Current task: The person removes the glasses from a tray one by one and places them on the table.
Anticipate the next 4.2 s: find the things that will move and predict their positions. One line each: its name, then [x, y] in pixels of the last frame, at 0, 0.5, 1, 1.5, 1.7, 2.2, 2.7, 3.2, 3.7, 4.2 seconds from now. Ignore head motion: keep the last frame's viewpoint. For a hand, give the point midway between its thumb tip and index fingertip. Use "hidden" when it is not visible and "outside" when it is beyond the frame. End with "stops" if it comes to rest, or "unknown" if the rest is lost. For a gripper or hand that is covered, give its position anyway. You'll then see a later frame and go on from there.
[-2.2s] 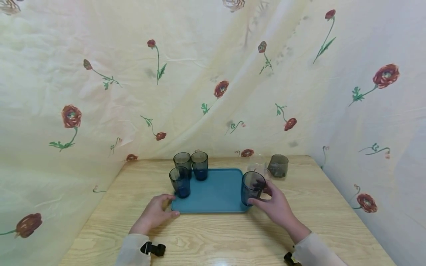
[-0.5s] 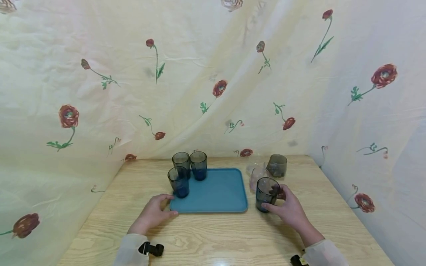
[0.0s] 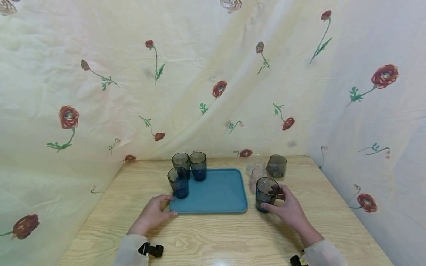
right hand: [274, 195] [274, 195] [274, 195] [274, 182] [264, 177] [231, 169] [217, 163] [212, 160] [209, 160] [206, 160]

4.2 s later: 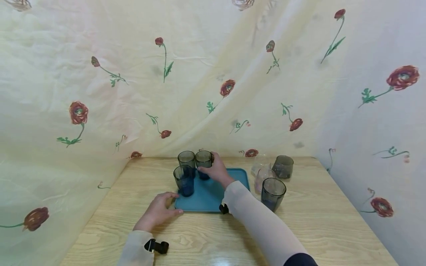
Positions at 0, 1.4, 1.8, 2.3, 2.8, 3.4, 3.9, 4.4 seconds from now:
smoky glass with blue base: [204, 165] [211, 167] [219, 170] [233, 171] [257, 165] [292, 159] [307, 169] [303, 182]
right hand: [212, 159] [216, 163] [225, 166] [240, 168] [265, 162] [303, 157] [317, 167] [313, 178]

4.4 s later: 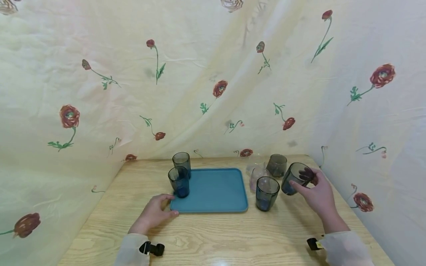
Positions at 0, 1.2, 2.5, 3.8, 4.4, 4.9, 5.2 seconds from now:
smoky glass with blue base: [296, 179] [288, 191] [291, 195] stops
right hand: [305, 175] [293, 185] [297, 191] [298, 187] [294, 172] [270, 166] [254, 165]

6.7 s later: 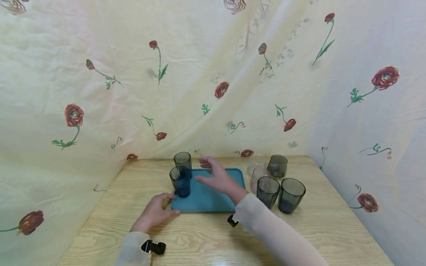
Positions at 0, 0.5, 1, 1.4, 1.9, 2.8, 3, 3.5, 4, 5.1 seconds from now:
smoky glass with blue base: [180, 182] [180, 182] [180, 182] [180, 182] [181, 182] [188, 178] [191, 178] [207, 176] [224, 170] [270, 159]
right hand: [203, 168] [192, 170] [187, 172] [186, 174] [186, 174] [193, 172] [197, 171] [214, 170] [231, 165] [282, 155]

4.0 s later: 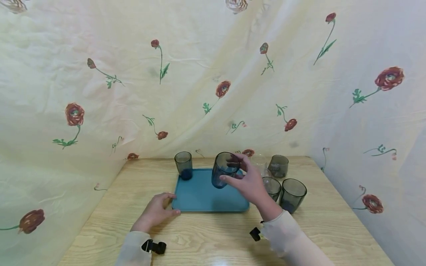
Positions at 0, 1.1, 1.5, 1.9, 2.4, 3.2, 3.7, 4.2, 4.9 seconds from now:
smoky glass with blue base: [225, 170] [271, 159] [292, 158] [313, 159] [322, 169] [321, 184] [318, 189] [316, 193] [316, 193]
right hand: [232, 165] [284, 156] [304, 156] [326, 159] [335, 167] [332, 179] [328, 183] [326, 186] [325, 186]

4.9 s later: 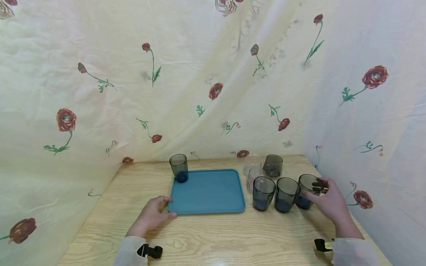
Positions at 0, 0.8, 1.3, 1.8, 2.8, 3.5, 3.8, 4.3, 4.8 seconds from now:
right hand: [318, 184] [318, 184] [318, 183] [324, 175] [265, 150] [217, 155] [206, 157] [197, 160] [192, 162]

